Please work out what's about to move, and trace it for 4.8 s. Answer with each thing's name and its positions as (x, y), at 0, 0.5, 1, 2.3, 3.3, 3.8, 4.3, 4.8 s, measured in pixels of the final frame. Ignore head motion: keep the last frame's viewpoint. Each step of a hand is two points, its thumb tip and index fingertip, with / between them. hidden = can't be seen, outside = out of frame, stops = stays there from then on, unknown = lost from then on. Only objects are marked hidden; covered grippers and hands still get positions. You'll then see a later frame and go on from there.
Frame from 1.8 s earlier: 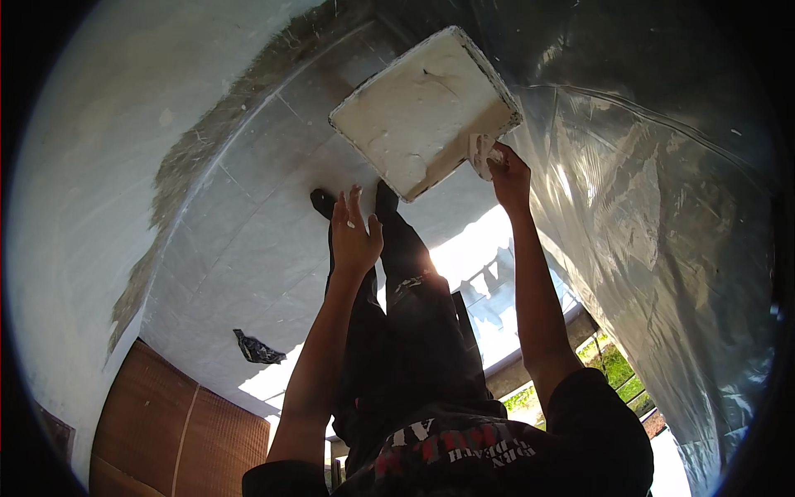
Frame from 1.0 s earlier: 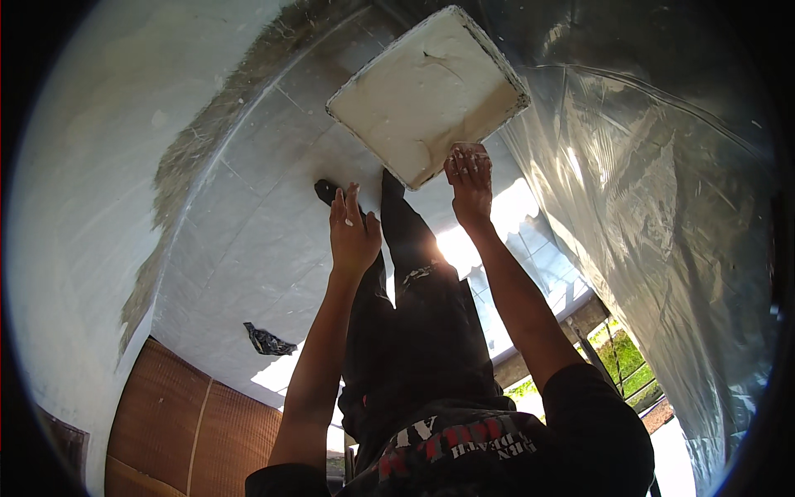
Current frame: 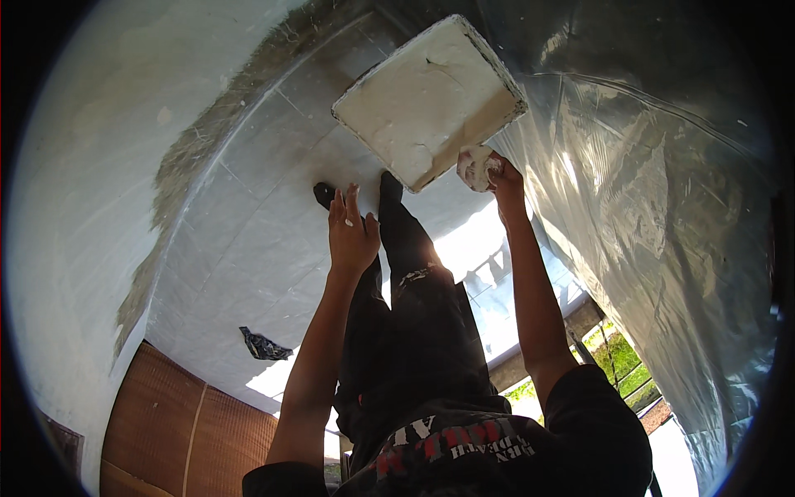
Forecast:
red plastic putty scraper: (477, 168) (471, 131) (470, 160) (464, 151) (472, 201) (454, 151) (461, 215) (453, 135)
right hand: (485, 172)/(480, 152) (479, 137)/(468, 120) (469, 185)/(455, 160) (470, 175)/(459, 154) (471, 218)/(471, 200) (462, 173)/(450, 156) (469, 229)/(463, 217) (462, 137)/(453, 133)

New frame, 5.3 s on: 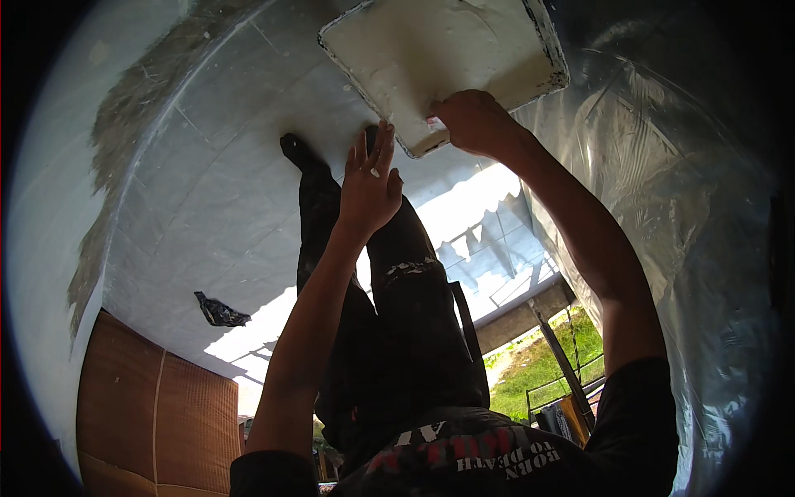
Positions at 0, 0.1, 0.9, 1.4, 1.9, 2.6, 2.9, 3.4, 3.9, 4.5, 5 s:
red plastic putty scraper: (434, 121) (434, 125) (491, 148) (604, 51) hidden hidden hidden hidden hidden hidden hidden
left hand: (391, 173)/(389, 124) (392, 173)/(389, 124) (382, 186)/(356, 132) unknown
right hand: (450, 122)/(438, 118) (450, 126)/(436, 121) (518, 153)/(496, 118) (642, 123)/(611, 22) unknown

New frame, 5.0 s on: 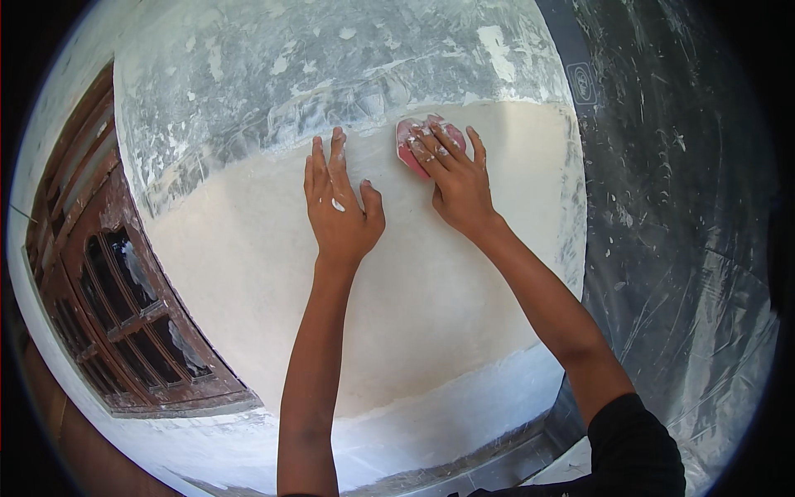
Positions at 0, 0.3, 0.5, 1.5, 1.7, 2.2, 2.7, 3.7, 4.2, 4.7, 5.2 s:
red plastic putty scraper: (426, 145) (424, 145) (418, 138) (419, 98) (415, 105) (431, 115) (436, 132) outside outside outside outside
right hand: (440, 164)/(408, 135) (438, 169)/(409, 138) (434, 165)/(405, 135) (444, 131)/(410, 100) (434, 132)/(402, 103) (447, 137)/(418, 108) (453, 156)/(423, 131) outside/(586, 495) outside outside outside

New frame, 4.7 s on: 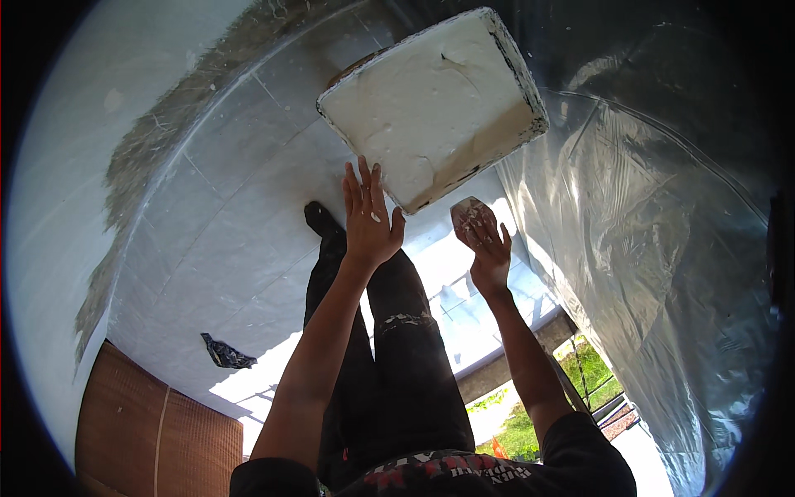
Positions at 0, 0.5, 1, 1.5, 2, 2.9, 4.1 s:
red plastic putty scraper: (472, 220) (484, 197) (450, 192) (480, 192) (448, 178) (468, 188) hidden
right hand: (480, 245)/(466, 226) (496, 207)/(499, 189) (461, 213)/(438, 196) (494, 202)/(485, 188) (460, 184)/(456, 183) (478, 186)/(465, 165) unknown

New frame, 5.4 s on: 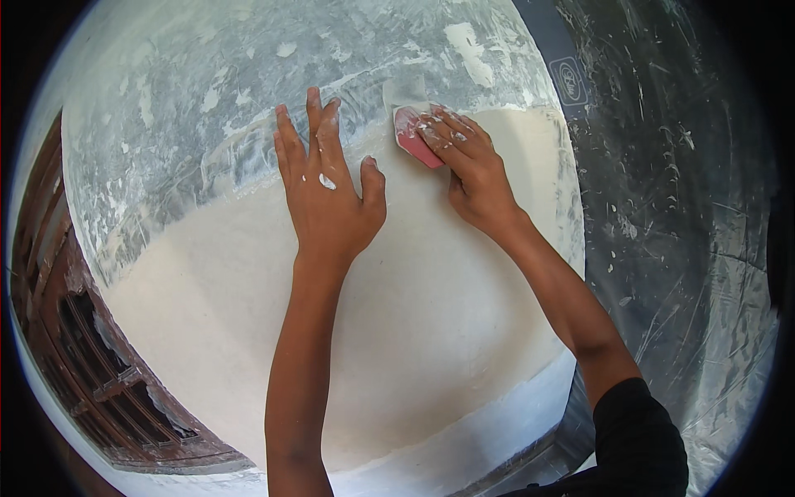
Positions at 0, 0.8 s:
left hand: (359, 162)/(334, 102) (370, 152)/(363, 91)
right hand: (455, 157)/(417, 124) (464, 175)/(429, 139)

